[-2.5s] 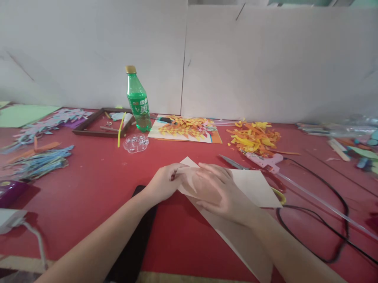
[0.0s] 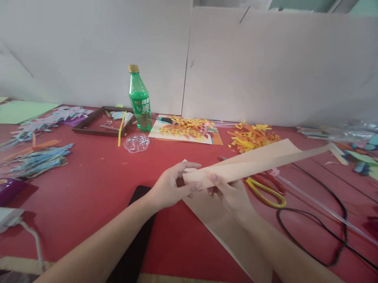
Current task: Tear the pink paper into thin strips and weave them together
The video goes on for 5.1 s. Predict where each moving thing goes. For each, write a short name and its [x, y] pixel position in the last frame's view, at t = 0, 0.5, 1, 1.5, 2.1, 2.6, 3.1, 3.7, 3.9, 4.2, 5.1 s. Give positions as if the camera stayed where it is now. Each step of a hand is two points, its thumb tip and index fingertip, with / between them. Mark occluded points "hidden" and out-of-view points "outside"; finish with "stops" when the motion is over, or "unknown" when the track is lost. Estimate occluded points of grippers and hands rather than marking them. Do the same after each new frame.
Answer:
long pale pink paper strip: [242, 167] [241, 162] [241, 165] [241, 164] [241, 164] [243, 163] [242, 163] [240, 158] [237, 157] [243, 157] [252, 160]
left hand: [201, 185]/[201, 168] [200, 182]/[199, 174] [199, 181]/[197, 178] [199, 182]/[198, 178] [198, 178]/[201, 176] [195, 172]/[199, 174] [196, 172]/[200, 174] [194, 170]/[198, 172] [193, 168]/[198, 171] [193, 168]/[197, 171] [200, 182]/[184, 151]
right hand: [210, 173]/[209, 181] [210, 176]/[208, 180] [208, 176]/[207, 179] [207, 176]/[207, 177] [207, 175]/[208, 180] [207, 174]/[209, 181] [208, 174]/[208, 181] [208, 175]/[207, 179] [208, 174]/[207, 179] [208, 175]/[208, 184] [205, 178]/[209, 191]

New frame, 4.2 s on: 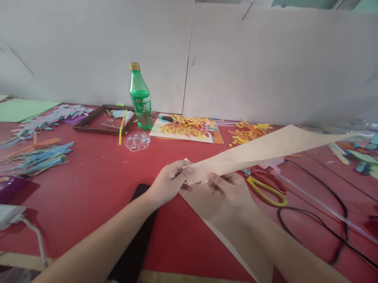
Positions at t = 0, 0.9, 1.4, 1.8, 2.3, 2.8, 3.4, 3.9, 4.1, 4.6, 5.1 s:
long pale pink paper strip: [245, 156] [254, 159] [259, 159] [268, 159] [267, 180] [264, 176] [269, 164] [241, 160] [231, 159] [223, 161] [210, 166]
left hand: [194, 167]/[198, 169] [201, 181]/[185, 149] [200, 174]/[184, 150] [194, 169]/[189, 159] [208, 190]/[200, 159] [206, 184]/[195, 160] [195, 172]/[181, 159] [201, 181]/[197, 169] [202, 181]/[198, 181] [201, 182]/[196, 170] [197, 194]/[210, 185]
right hand: [209, 173]/[210, 182] [207, 177]/[210, 189] [213, 173]/[214, 182] [227, 163]/[228, 173] [211, 183]/[213, 201] [212, 181]/[212, 192] [222, 168]/[223, 175] [206, 184]/[210, 194] [203, 187]/[205, 195] [207, 179]/[212, 191] [212, 177]/[215, 186]

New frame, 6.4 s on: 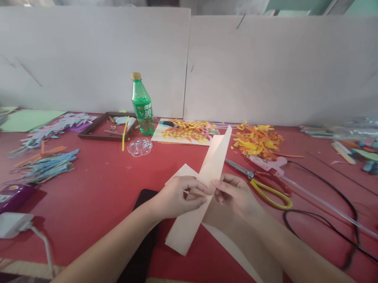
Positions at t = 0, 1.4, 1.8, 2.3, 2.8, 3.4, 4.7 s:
long pale pink paper strip: [204, 187] [193, 230] [196, 230] [223, 212] [231, 236] [227, 244] [209, 216]
left hand: [204, 199]/[209, 194] [203, 204]/[215, 196] [204, 203]/[215, 187] [194, 171]/[181, 149] [209, 202]/[205, 196] [207, 200]/[203, 204] [208, 190]/[207, 187]
right hand: [215, 179]/[219, 188] [220, 173]/[226, 183] [228, 165]/[229, 172] [214, 181]/[219, 188] [209, 187]/[212, 190] [208, 197]/[210, 198] [208, 190]/[210, 193]

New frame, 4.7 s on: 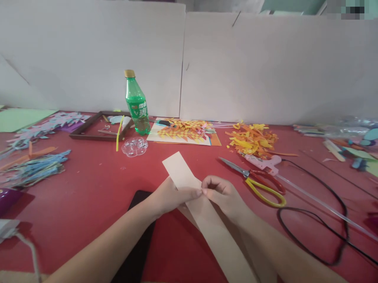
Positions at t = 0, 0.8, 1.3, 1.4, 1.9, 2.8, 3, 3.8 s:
long pale pink paper strip: [205, 216] [185, 177] [175, 169] [171, 164] [198, 205] [208, 228] [212, 230] [224, 240]
left hand: [203, 190]/[203, 187] [183, 163]/[186, 169] [175, 159]/[173, 160] [168, 156]/[166, 155] [208, 207]/[213, 200] [198, 187]/[196, 166] [199, 187]/[195, 173] [203, 196]/[199, 200]
right hand: [204, 190]/[206, 193] [206, 188]/[210, 190] [205, 189]/[209, 192] [206, 188]/[210, 192] [215, 174]/[209, 184] [209, 186]/[198, 182] [210, 179]/[206, 177] [203, 194]/[207, 193]

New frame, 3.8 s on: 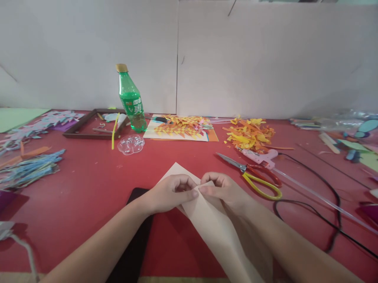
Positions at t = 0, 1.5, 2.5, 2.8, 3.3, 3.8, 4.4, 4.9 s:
long pale pink paper strip: [220, 234] [218, 229] [211, 225] [210, 225] [204, 217] [201, 214] [201, 209] [203, 207]
left hand: [200, 191]/[196, 196] [192, 177]/[190, 184] [191, 172]/[190, 176] [189, 170]/[187, 175] [186, 167]/[186, 170] [186, 168]/[189, 169] [185, 165]/[188, 169] [189, 171]/[191, 172]
right hand: [200, 190]/[204, 189] [202, 181]/[208, 186] [205, 175]/[202, 174] [205, 174]/[203, 175] [204, 177]/[200, 176] [205, 174]/[202, 172] [206, 175]/[201, 171] [205, 175]/[203, 175]

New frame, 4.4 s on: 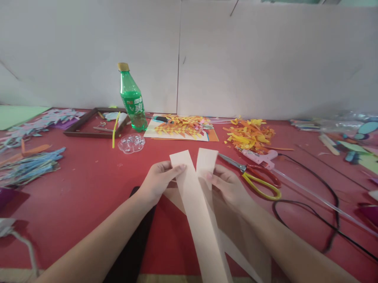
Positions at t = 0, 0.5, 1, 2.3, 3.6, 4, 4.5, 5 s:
long pale pink paper strip: [200, 208] [203, 206] [203, 200] [199, 194] [200, 183] [197, 176] [199, 176] [196, 173]
left hand: [185, 165]/[188, 168] [189, 170]/[191, 172] [186, 166]/[189, 169] [190, 171]/[193, 176] [193, 175]/[193, 176] [190, 172]/[191, 171] [196, 181]/[196, 182] [194, 180]/[195, 174]

